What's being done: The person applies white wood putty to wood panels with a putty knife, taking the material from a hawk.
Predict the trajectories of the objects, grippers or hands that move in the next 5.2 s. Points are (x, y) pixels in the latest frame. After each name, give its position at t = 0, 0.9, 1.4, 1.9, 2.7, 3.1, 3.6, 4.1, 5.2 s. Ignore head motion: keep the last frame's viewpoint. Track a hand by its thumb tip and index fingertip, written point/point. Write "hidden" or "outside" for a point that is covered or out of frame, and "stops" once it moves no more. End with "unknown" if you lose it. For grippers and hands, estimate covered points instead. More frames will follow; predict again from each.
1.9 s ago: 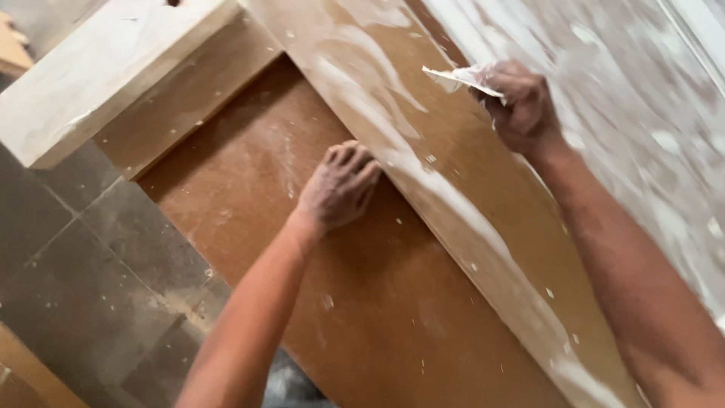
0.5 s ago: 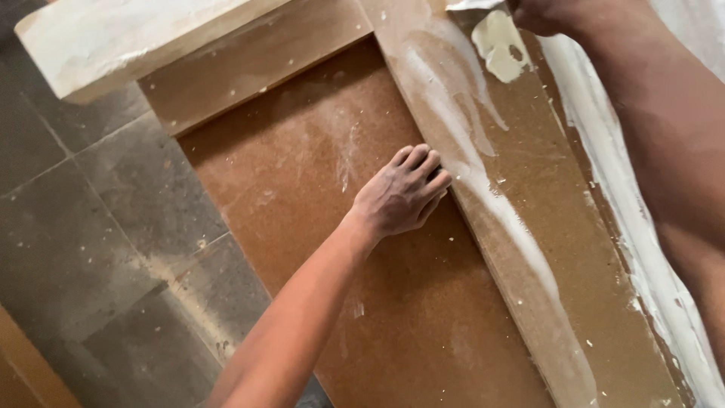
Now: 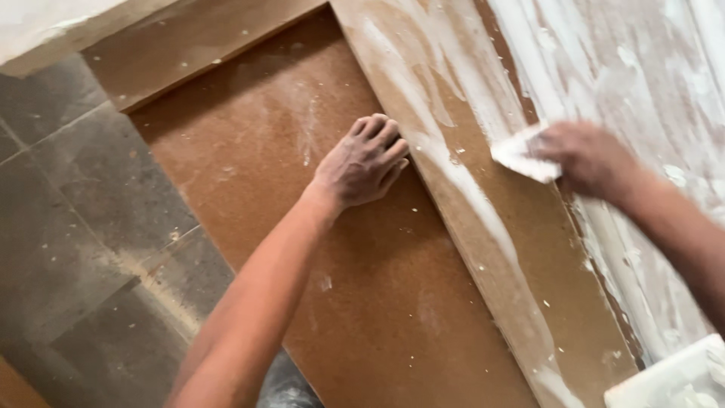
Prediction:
putty knife: (526, 155) (508, 113) (553, 214) (548, 198) (564, 238) (589, 266) (471, 178) (546, 261) (511, 215)
left hand: (403, 165)/(400, 148) (407, 170)/(402, 155) (399, 161)/(390, 144) (396, 157)/(386, 138) (391, 158)/(384, 140) (395, 155)/(386, 135) (395, 135)/(393, 116) (350, 92)/(375, 80) (327, 101)/(351, 93)
right hand: (548, 150)/(525, 150) (528, 105)/(507, 106) (586, 223)/(550, 209) (572, 213)/(544, 197) (588, 242)/(559, 233) (591, 280)/(586, 264) (461, 199)/(478, 179) (537, 271)/(546, 275) (494, 225)/(500, 221)

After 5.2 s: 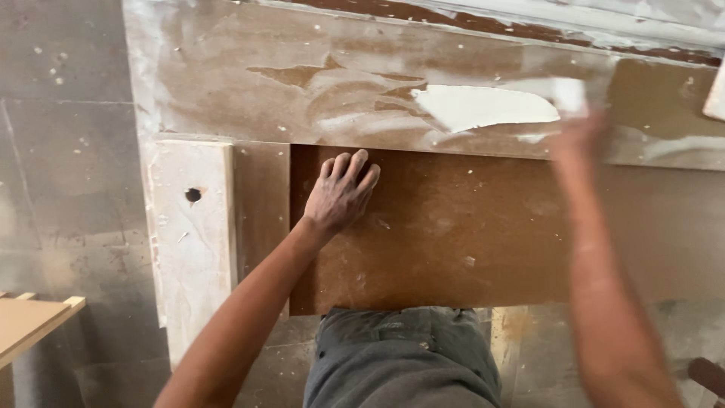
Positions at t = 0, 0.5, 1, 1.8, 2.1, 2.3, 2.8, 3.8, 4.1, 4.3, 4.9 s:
putty knife: (569, 96) (356, 89) (316, 66) (243, 55) (287, 66) (228, 79) (348, 32) (507, 145) (478, 171) (542, 170) (534, 192)
left hand: (367, 189)/(376, 166) (366, 191)/(376, 171) (366, 192)/(375, 171) (363, 191)/(371, 166) (362, 194)/(372, 169) (362, 191)/(368, 162) (360, 184)/(370, 161) (375, 191)/(387, 168) stops
right hand: (559, 120)/(560, 108) (376, 115)/(379, 93) (338, 92)/(345, 79) (265, 78)/(268, 70) (296, 93)/(291, 83) (247, 91)/(243, 80) (353, 44)/(356, 42) (505, 171)/(518, 149) (489, 193)/(490, 178) (540, 183)/(538, 180) (534, 193)/(536, 187)

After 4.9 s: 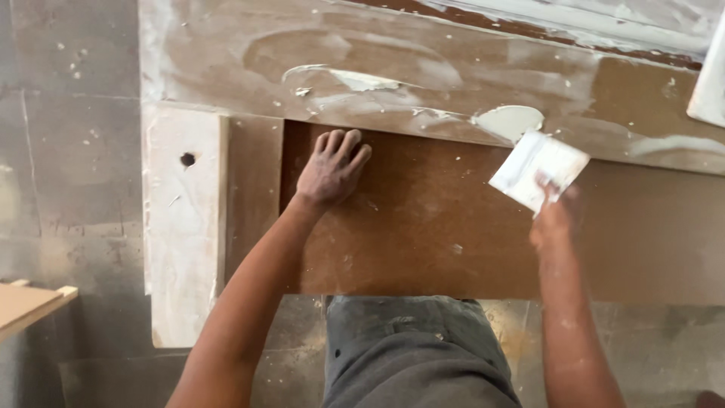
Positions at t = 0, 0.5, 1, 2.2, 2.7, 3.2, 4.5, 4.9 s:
putty knife: (539, 171) (452, 40) (282, 109) (463, 144) (540, 119) (466, 138) (631, 127) (606, 120)
left hand: (357, 166)/(367, 146) (344, 170)/(353, 148) (360, 180)/(373, 158) (376, 179)/(396, 156) (375, 181)/(395, 158) (376, 177)/(401, 154) (488, 172)/(512, 153) (468, 173)/(491, 154)
right hand: (539, 172)/(542, 167) (445, 69)/(470, 55) (306, 122)/(308, 120) (470, 160)/(475, 139) (540, 139)/(547, 139) (482, 155)/(485, 150) (630, 143)/(631, 140) (603, 143)/(607, 131)

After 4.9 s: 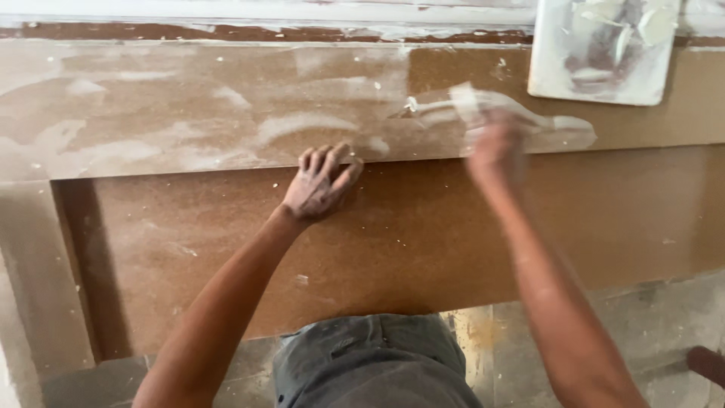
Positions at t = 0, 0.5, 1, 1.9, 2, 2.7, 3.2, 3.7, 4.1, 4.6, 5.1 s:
putty knife: (467, 105) (421, 111) (481, 95) (459, 102) (518, 69) (489, 45) (410, 26) (521, 29) (366, 47) (396, 98) (511, 52)
left hand: (346, 186)/(360, 162) (335, 165)/(344, 142) (333, 172)/(350, 144) (327, 169)/(341, 143) (327, 166)/(341, 142) (324, 168)/(340, 141) (326, 170)/(341, 144) (327, 171)/(345, 145) (326, 169)/(343, 142) (331, 169)/(346, 140) (324, 164)/(342, 138)
right hand: (469, 129)/(472, 116) (443, 135)/(437, 117) (479, 115)/(487, 102) (460, 107)/(460, 93) (508, 93)/(512, 80) (483, 70)/(499, 58) (416, 48)/(427, 32) (524, 52)/(529, 49) (383, 66)/(376, 62) (410, 125)/(411, 102) (512, 71)/(520, 64)

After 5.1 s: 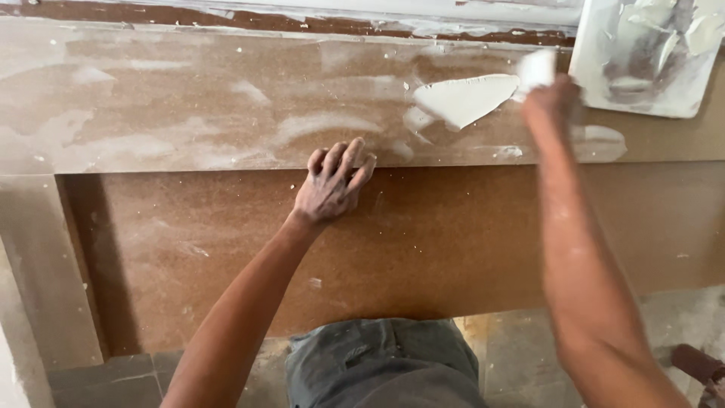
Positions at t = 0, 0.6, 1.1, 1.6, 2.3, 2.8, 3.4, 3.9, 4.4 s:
putty knife: (537, 71) (445, 134) (499, 157) (532, 67) (492, 86) (339, 152) (493, 133) (416, 163) (641, 134)
left hand: (349, 181)/(370, 157) (309, 171)/(320, 151) (335, 187)/(341, 161) (273, 164)/(279, 141) (253, 161)/(251, 138) (231, 162)/(230, 138) (332, 210)/(347, 184) (309, 205)/(315, 187) (488, 127)/(498, 93)
right hand: (537, 91)/(545, 84) (464, 165)/(479, 142) (502, 183)/(502, 169) (534, 83)/(535, 68) (474, 106)/(489, 93) (352, 174)/(362, 163) (500, 145)/(504, 138) (413, 191)/(419, 168) (641, 145)/(648, 122)

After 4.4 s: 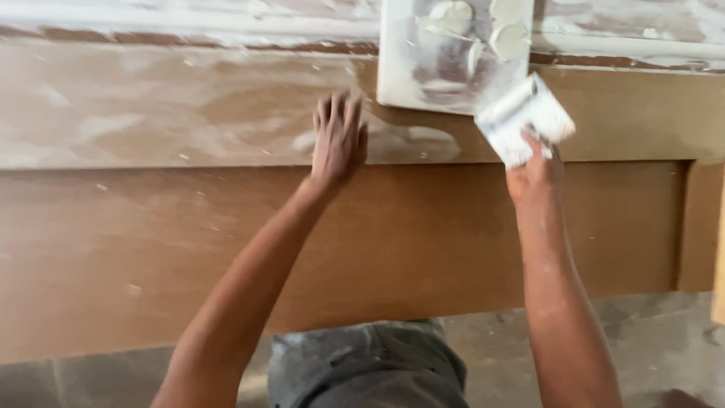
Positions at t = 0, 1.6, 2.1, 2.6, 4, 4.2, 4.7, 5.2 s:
putty knife: (524, 120) (553, 162) (619, 135) (472, 154) (415, 144) (547, 132) (590, 146) (663, 131)
white rectangular putty hawk: (453, 51) (545, 41) (539, 52) stops
left hand: (364, 127)/(359, 95) (491, 9)/(485, 7) (426, 189)/(443, 176) (417, 198)/(432, 181) (420, 211)/(419, 196) (436, 206)/(432, 195) (492, 201)/(511, 179) (497, 197)/(514, 177)
right hand: (523, 129)/(531, 109) (552, 176)/(554, 159) (616, 143)/(621, 143) (495, 169)/(488, 155) (437, 153)/(434, 147) (543, 143)/(553, 146) (598, 163)/(595, 147) (662, 136)/(674, 135)

